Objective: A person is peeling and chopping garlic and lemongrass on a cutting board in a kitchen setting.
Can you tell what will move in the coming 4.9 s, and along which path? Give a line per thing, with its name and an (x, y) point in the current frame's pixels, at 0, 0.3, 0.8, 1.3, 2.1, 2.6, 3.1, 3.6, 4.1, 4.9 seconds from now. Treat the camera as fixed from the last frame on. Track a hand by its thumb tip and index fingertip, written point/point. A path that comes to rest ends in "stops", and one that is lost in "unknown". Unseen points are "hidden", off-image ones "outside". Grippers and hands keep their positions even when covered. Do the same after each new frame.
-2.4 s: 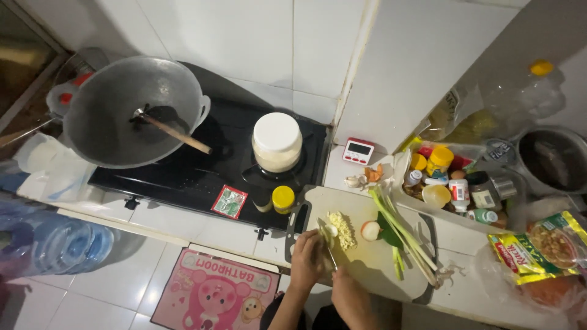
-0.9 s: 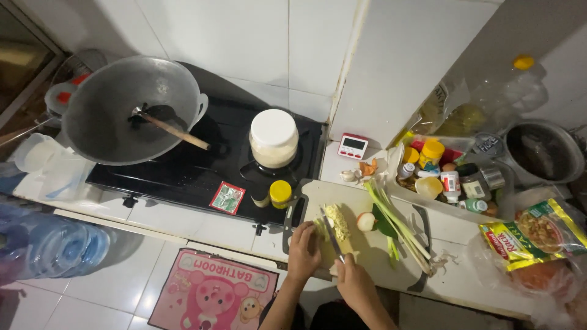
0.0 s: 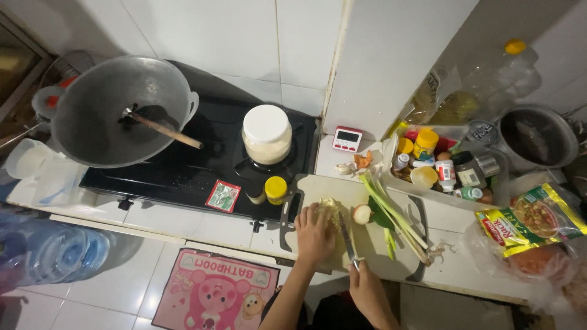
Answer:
small kitchen knife: (348, 241) (342, 245) (343, 245) (341, 246) (331, 245) (325, 245) (321, 245) (340, 236) (350, 241) (341, 251)
left hand: (333, 228)/(330, 207) (327, 223)/(322, 206) (327, 224)/(326, 216) (314, 233)/(319, 213) (310, 231)/(311, 224) (313, 232)/(313, 225) (309, 234)/(309, 226) (304, 234)/(320, 214) (317, 234)/(326, 214) (323, 231)/(314, 211)
right hand: (349, 267)/(353, 276) (347, 271)/(349, 280) (346, 270)/(352, 278) (345, 269)/(355, 282) (336, 268)/(345, 279) (332, 272)/(340, 277) (330, 269)/(333, 269) (348, 261)/(352, 270) (353, 271)/(359, 277) (347, 276)/(354, 283)

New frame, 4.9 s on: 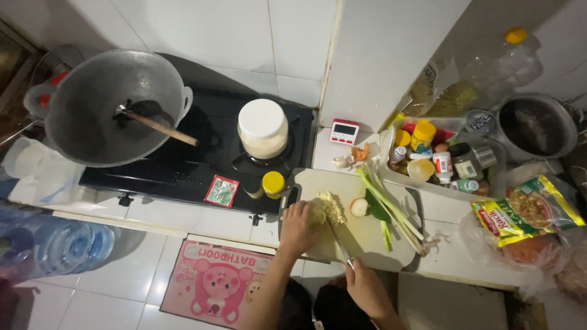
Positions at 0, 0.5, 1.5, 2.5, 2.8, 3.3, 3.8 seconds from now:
pale green vegetable chunk: (317, 210) (316, 200) (312, 181) stops
left hand: (321, 224)/(313, 205) (301, 208)/(309, 190) (328, 225)/(329, 220) (318, 228)/(321, 215) (318, 225)/(321, 216) (317, 226)/(321, 217) (316, 229)/(319, 217)
right hand: (345, 267)/(352, 274) (346, 264)/(353, 272) (352, 267)/(358, 273) (341, 269)/(345, 275) (335, 257)/(340, 262) (341, 263)/(347, 268) (342, 268)/(348, 268)

